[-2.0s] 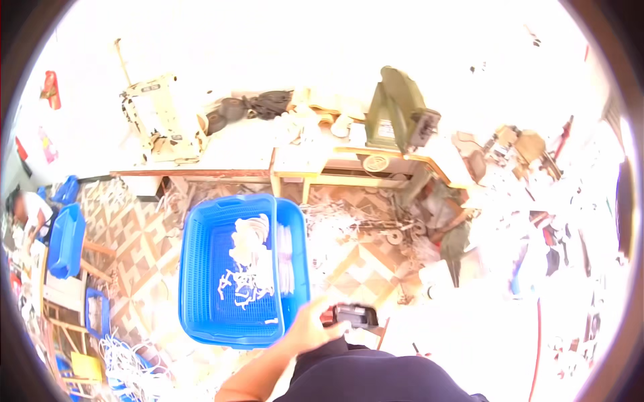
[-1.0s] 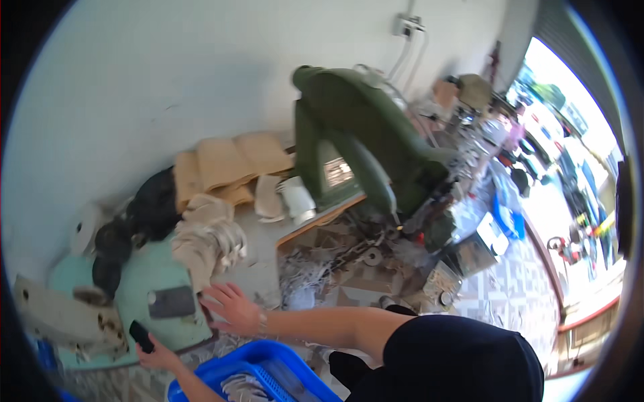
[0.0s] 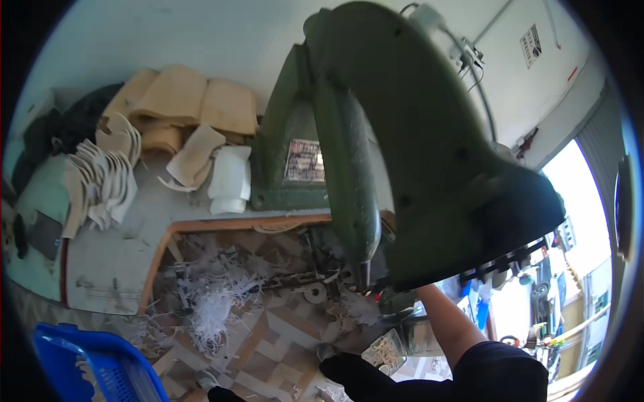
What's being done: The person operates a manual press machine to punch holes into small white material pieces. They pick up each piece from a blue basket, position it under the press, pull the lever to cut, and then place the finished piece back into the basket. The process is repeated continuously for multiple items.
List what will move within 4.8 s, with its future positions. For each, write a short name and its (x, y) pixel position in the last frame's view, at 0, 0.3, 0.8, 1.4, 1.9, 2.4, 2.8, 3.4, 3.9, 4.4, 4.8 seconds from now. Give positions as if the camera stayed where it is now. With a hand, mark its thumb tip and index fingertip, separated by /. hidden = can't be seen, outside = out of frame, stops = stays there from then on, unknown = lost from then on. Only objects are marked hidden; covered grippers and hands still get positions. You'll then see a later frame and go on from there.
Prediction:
blue perforated basket: (86, 372) (86, 372) (86, 372) (86, 372) (86, 372) hidden hidden (244, 342) (280, 285) (274, 283) (282, 287)
left hand: (269, 365)/(257, 363) (293, 377)/(285, 379) (276, 347)/(261, 342) unknown
right hand: (406, 249)/(417, 243) (388, 243)/(403, 234) (389, 231)/(402, 222) (375, 222)/(395, 211) (368, 233)/(390, 218) (264, 316)/(262, 304) (255, 384)/(211, 364) (381, 344)/(376, 330) (375, 319)/(403, 303) (318, 313)/(312, 307) (322, 322)/(312, 315)

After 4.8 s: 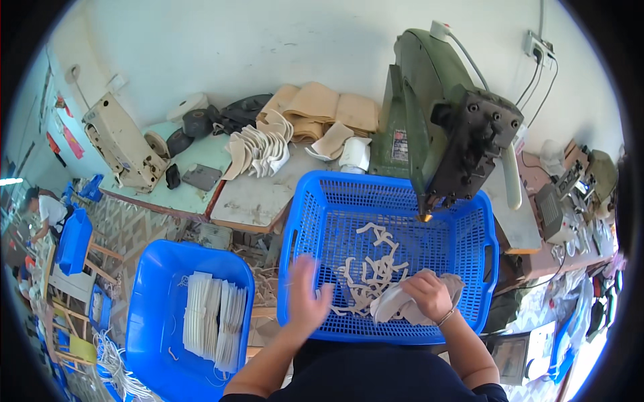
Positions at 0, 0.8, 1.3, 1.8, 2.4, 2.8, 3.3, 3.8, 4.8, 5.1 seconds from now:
white curved material piece: (391, 303) (423, 239) (423, 234) (402, 229) (427, 233) (410, 230) (420, 234) (421, 232) (412, 235) (419, 239)
left hand: (328, 285)/(313, 262) (414, 241)/(410, 240) (413, 231)/(410, 234) (389, 224)/(387, 227) (416, 229)/(408, 236) (398, 222)/(391, 229) (411, 229)/(404, 232) (412, 224)/(404, 229) (404, 224)/(397, 225) (414, 228)/(405, 231)
right hand: (411, 294)/(404, 284) (431, 243)/(428, 237) (433, 237)/(428, 236) (409, 238)/(409, 236) (437, 236)/(432, 235) (419, 237)/(416, 236) (433, 233)/(430, 231) (436, 224)/(436, 227) (422, 226)/(423, 233) (425, 255)/(426, 246)

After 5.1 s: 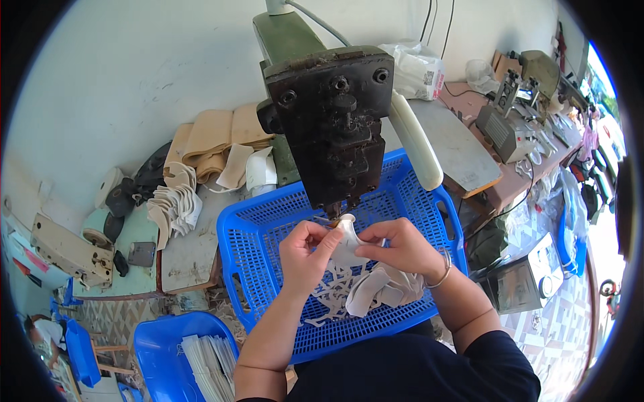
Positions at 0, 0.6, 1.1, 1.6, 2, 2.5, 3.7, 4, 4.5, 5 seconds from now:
white curved material piece: (346, 242) (349, 234) (349, 229) (350, 229) (356, 242) (359, 238) (367, 241) (363, 234) (370, 220) (352, 237)
left hand: (338, 232)/(330, 238) (333, 230)/(329, 236) (340, 237)/(337, 238) (338, 240)/(337, 241) (349, 251)/(345, 244) (347, 238)/(344, 233) (337, 234)/(338, 228) (334, 236)/(334, 230) (344, 234)/(342, 232) (350, 252)/(339, 246)
right hand: (361, 255)/(361, 243) (366, 242)/(362, 231) (369, 226)/(362, 217) (363, 222)/(355, 207) (361, 239)/(357, 233) (358, 222)/(359, 217) (351, 218)/(343, 204) (361, 208)/(350, 190) (396, 194)/(381, 189) (357, 250)/(348, 243)

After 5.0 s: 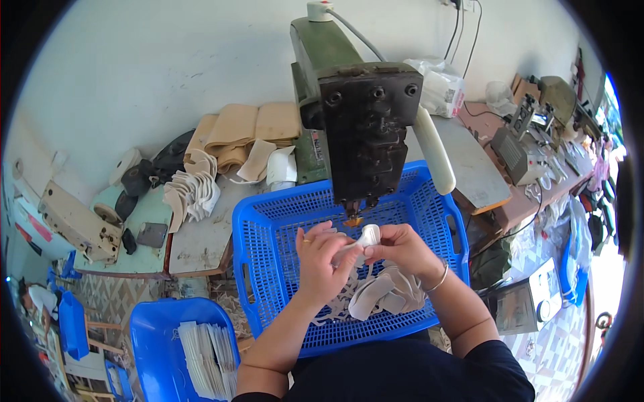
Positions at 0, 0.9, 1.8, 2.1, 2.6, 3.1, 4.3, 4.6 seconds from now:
white curved material piece: (364, 239) (346, 230) (363, 236) (370, 236) (371, 230) (357, 234) (282, 161) (282, 166)
white curved material piece: (369, 297) (369, 297) (369, 297) (369, 297) (369, 297) (369, 297) (369, 293) (369, 283)
left hand: (360, 253)/(350, 246) (337, 234)/(326, 230) (353, 233)/(345, 235) (359, 230)/(354, 235) (360, 231)/(357, 236) (341, 232)/(340, 235) (283, 149)/(270, 144) (363, 262)/(367, 258)
right hand: (368, 252)/(359, 244) (348, 238)/(338, 233) (365, 246)/(359, 239) (383, 241)/(379, 241) (388, 230)/(382, 229) (373, 235)/(369, 234) (383, 278)/(381, 271) (380, 258)/(375, 253)

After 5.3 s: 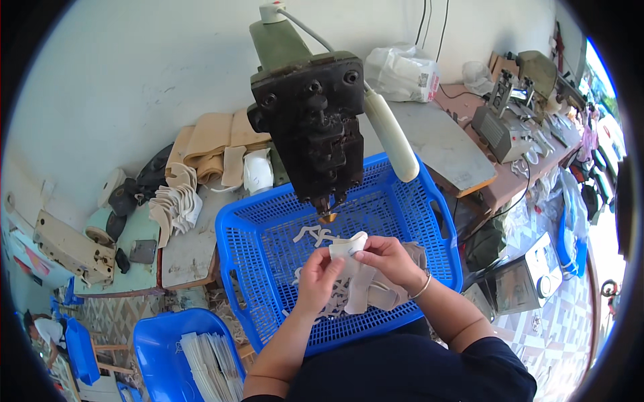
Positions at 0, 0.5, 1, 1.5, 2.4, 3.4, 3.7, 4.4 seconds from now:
white curved material piece: (346, 253) (347, 228) (330, 234) (321, 243) (340, 232) (338, 239) (345, 234) (322, 228)
left hand: (343, 260)/(341, 252) (336, 229)/(334, 231) (315, 229)/(314, 231) (303, 238)/(304, 239) (326, 229)/(326, 229) (305, 241)/(303, 234) (330, 241)/(325, 239) (309, 222)/(302, 224)
right hand: (358, 256)/(354, 255) (358, 224)/(354, 225) (339, 229)/(337, 232) (328, 239)/(326, 242) (348, 232)/(347, 221) (360, 238)/(354, 219) (343, 240)/(343, 233) (330, 227)/(327, 232)

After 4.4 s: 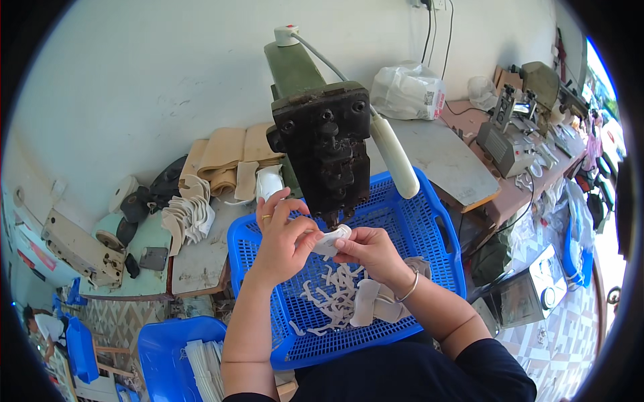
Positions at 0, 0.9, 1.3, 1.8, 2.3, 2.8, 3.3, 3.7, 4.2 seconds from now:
white curved material piece: (331, 241) (342, 244) (352, 245) (359, 239) (337, 250) (274, 218) (268, 185) stops
white curved material piece: (364, 303) (364, 303) (364, 303) (364, 303) (364, 303) (364, 303) (352, 252) (334, 257) (351, 260)
left hand: (318, 236)/(312, 237) (329, 255)/(323, 256) (339, 241)/(339, 245) (342, 239)/(344, 242) (316, 247)/(320, 248) (278, 225)/(269, 211) (314, 230)/(315, 240) (308, 266)/(309, 255) (338, 263)/(338, 258)
right hand: (339, 241)/(336, 245) (347, 252)/(341, 249) (362, 241)/(357, 242) (368, 234)/(366, 236) (345, 244)/(345, 247) (349, 280)/(356, 270) (378, 259)/(373, 254) (355, 273)/(357, 252) (358, 270)/(349, 264)

